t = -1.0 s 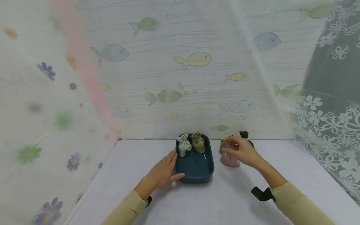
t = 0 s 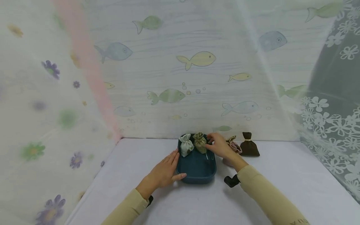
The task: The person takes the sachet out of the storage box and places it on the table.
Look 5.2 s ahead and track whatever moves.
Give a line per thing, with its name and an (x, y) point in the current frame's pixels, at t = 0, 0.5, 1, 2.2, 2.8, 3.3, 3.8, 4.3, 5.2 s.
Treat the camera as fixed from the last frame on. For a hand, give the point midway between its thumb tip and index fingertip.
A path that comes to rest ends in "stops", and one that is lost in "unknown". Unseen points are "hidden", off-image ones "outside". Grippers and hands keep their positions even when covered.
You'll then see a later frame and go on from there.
olive green drawstring sachet: (200, 144) (200, 144) (200, 144) (201, 143) (206, 145) (214, 144) (226, 143) (241, 145) (256, 158)
right hand: (204, 140) (200, 140) (198, 142) (201, 141) (206, 141) (214, 142) (226, 142) (240, 141) (255, 155)

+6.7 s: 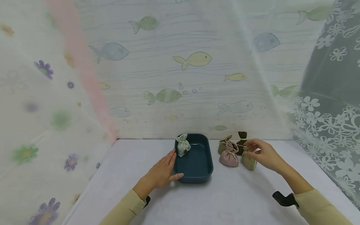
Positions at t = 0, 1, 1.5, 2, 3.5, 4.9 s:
white patterned drawstring sachet: (183, 146) (183, 146) (183, 146) (183, 146) (194, 140) (234, 154)
right hand: (242, 148) (195, 135) (189, 138) (186, 140) (194, 136) (235, 151)

